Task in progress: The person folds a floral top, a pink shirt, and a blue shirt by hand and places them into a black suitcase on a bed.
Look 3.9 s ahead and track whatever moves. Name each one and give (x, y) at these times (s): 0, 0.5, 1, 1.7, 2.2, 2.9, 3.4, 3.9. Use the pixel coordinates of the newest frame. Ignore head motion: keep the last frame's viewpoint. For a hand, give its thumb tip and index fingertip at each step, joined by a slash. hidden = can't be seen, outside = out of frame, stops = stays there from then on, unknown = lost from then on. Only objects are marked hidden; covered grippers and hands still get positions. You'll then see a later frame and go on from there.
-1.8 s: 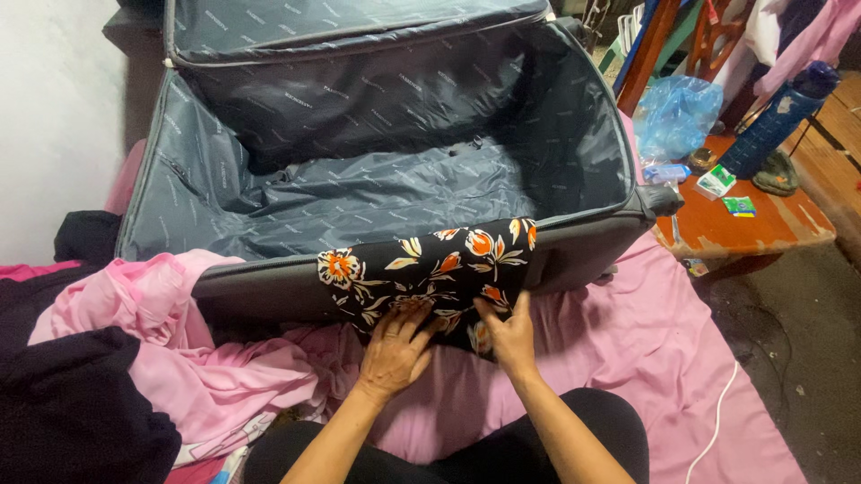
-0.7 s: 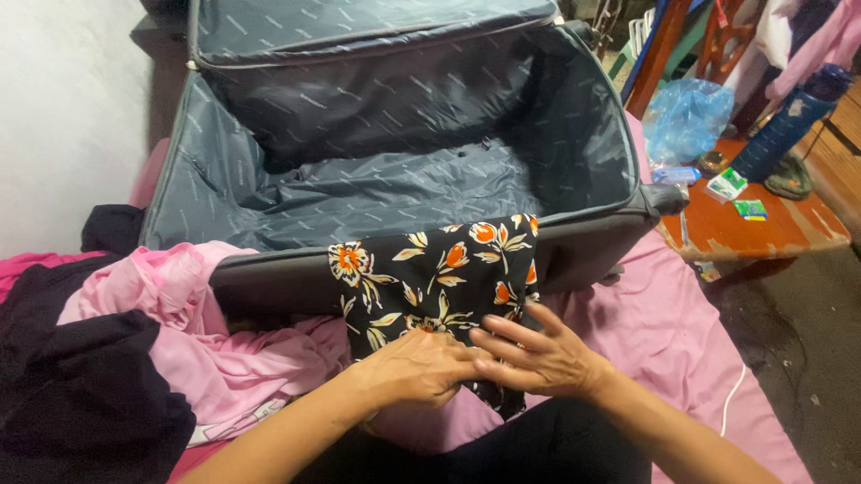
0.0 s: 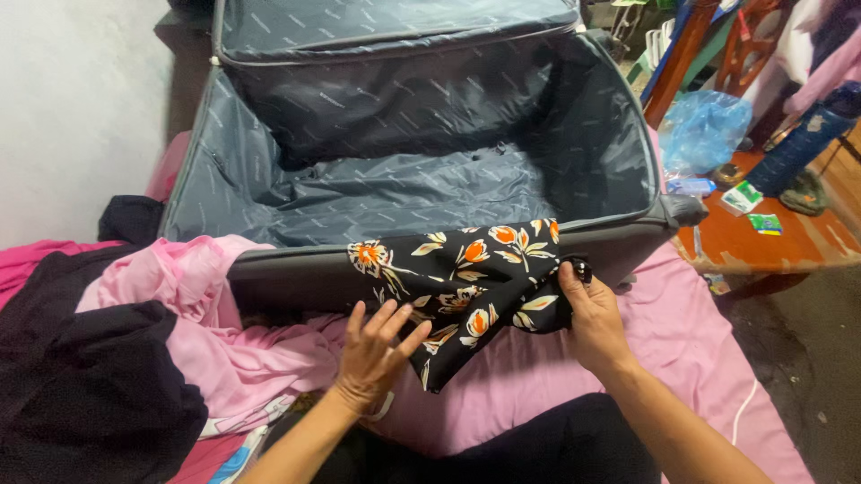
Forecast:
black floral top: (460, 289) (462, 289) (452, 290) (448, 287) (436, 276) (430, 268) (427, 263) (438, 267)
left hand: (403, 337)/(428, 327) (375, 328)/(386, 317) (386, 356)/(387, 333) (388, 348)/(396, 313) (389, 319)/(387, 303) (441, 327)/(426, 304) (434, 302)/(418, 277) (409, 323)/(425, 262)
right hand: (570, 268)/(548, 274) (576, 270)/(586, 266) (528, 343)/(521, 323) (539, 321)/(526, 311) (483, 302)/(472, 278) (455, 302)/(445, 267) (457, 274)/(444, 231) (472, 302)/(460, 272)

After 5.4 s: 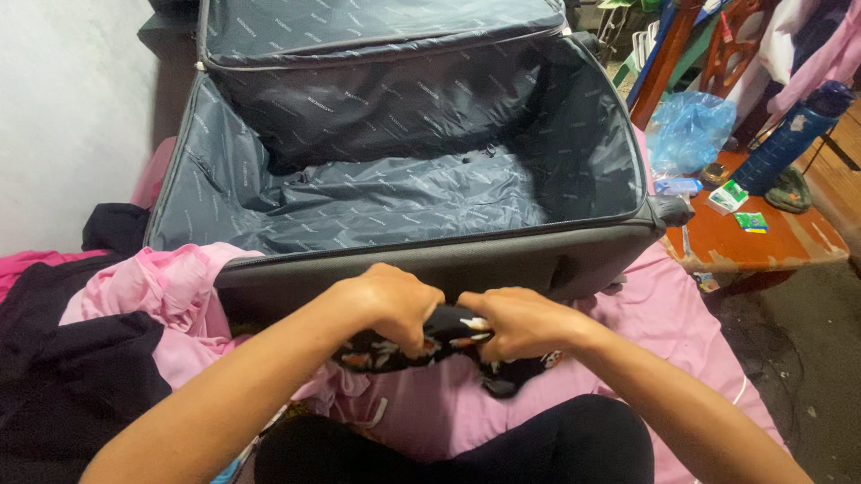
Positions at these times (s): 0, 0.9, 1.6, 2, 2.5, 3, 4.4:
black floral top: (451, 333) (465, 276) (468, 321) (475, 307) (479, 311) (477, 281) (458, 290)
left hand: (412, 358)/(423, 321) (481, 271)/(448, 221) (430, 182)/(418, 177) (452, 211)/(483, 240) (455, 214)/(464, 207) (429, 203)/(470, 201) (471, 212)/(455, 199)
right hand: (482, 356)/(461, 320) (503, 244)/(471, 237) (512, 239)/(460, 263) (545, 221)/(476, 228) (537, 246)/(469, 256) (504, 227)/(502, 221) (484, 242)/(495, 230)

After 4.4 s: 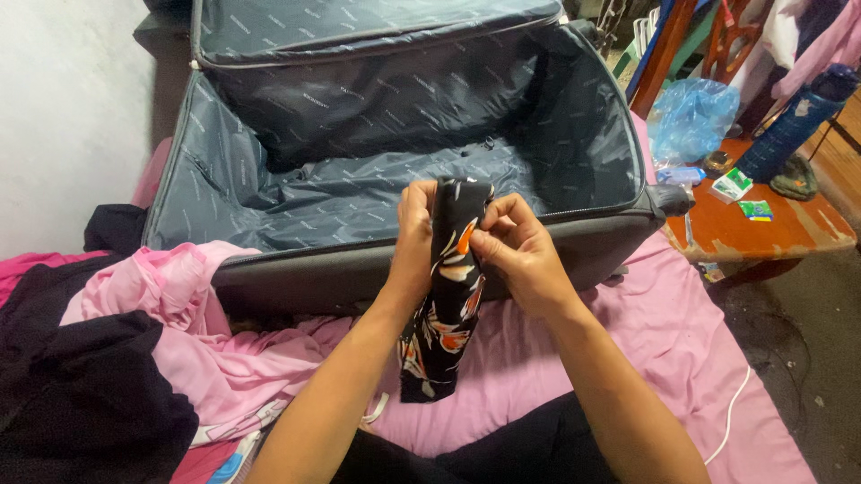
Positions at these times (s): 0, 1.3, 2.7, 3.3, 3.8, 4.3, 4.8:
black floral top: (451, 285) (344, 175) (311, 294) (320, 227) hidden hidden hidden
pink Big Hero shirt: (202, 333) (202, 333) (202, 333) (250, 227) (278, 152) (363, 173) (410, 182)
left hand: (463, 206)/(447, 194) (343, 152)/(318, 131) (286, 280)/(292, 271) (280, 243)/(277, 248) (342, 178)/(342, 169) (372, 207)/(378, 208) (353, 187)/(332, 156)
right hand: (477, 236)/(488, 224) (361, 215)/(360, 174) (364, 296)/(348, 270) (337, 239)/(332, 231) (332, 220)/(328, 210) (486, 141)/(471, 140) (570, 140)/(554, 134)

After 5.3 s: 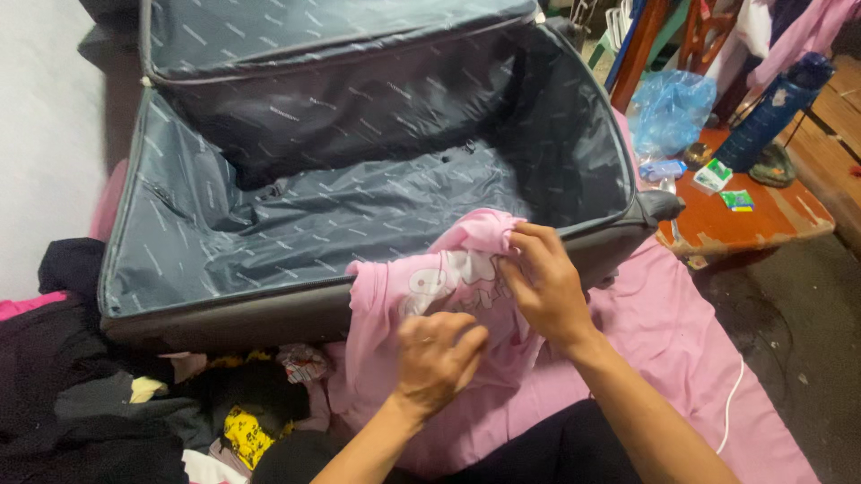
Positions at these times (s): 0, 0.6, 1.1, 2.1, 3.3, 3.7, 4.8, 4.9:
pink Big Hero shirt: (444, 307) (459, 310) (458, 320) (441, 336) (432, 345) (424, 338) (401, 335) (399, 323)
left hand: (480, 342)/(479, 328) (485, 329)/(487, 291) (463, 280)/(484, 258) (388, 230)/(390, 206) (413, 268)/(424, 228) (397, 243)/(398, 237) (365, 223)/(396, 216) (374, 217)/(414, 221)
right hand: (506, 263)/(514, 238) (560, 284)/(529, 268) (492, 317)/(531, 255) (489, 318)/(477, 260) (502, 262)/(501, 251) (491, 293)/(462, 268) (516, 202)/(510, 167) (450, 286)/(450, 224)

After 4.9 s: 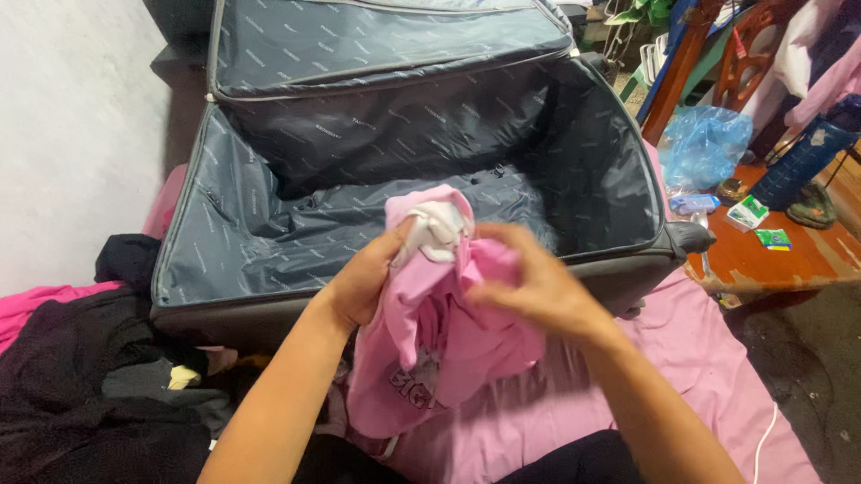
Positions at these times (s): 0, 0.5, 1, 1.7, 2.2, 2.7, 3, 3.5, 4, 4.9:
pink Big Hero shirt: (444, 309) (463, 304) (485, 289) (497, 298) (455, 284) (442, 274) (438, 314) (443, 323) (443, 271) (431, 294)
left hand: (412, 223)/(448, 230) (447, 259)/(438, 259) (440, 238)/(445, 244) (430, 329)/(405, 333) (279, 207)/(285, 210) (214, 210)/(229, 218) (287, 242)/(263, 273) (253, 298)/(297, 279) (208, 211)/(322, 217) (258, 254)/(280, 251)
right hand: (479, 295)/(483, 236) (562, 207)/(542, 201) (632, 185)/(604, 176) (673, 160)/(655, 154) (646, 166)/(640, 155) (669, 196)/(678, 190) (649, 224)/(647, 224) (742, 187)/(719, 196) (565, 254)/(548, 254) (616, 220)/(596, 214)

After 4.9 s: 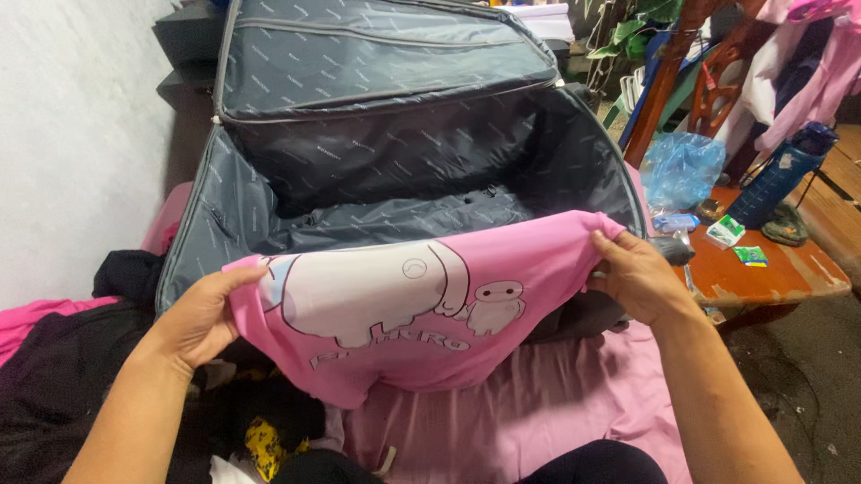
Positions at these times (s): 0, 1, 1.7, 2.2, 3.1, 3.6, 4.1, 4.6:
pink Big Hero shirt: (424, 302) (426, 333) (435, 297) (452, 274) (486, 368) (453, 350) (446, 334) (498, 280)
left hand: (256, 264)/(278, 262) (240, 329)/(276, 335) (184, 249)/(214, 248) (135, 195)/(175, 207) (322, 189)/(371, 179) (436, 175)/(479, 156) (459, 229)/(466, 223) (447, 316)/(453, 291)
right hand: (597, 231)/(579, 226) (598, 295)/(604, 293) (757, 208)/(733, 214) (810, 142)/(766, 143) (660, 230)/(636, 221) (520, 217)/(511, 208) (480, 253)/(482, 235) (569, 181)/(576, 169)

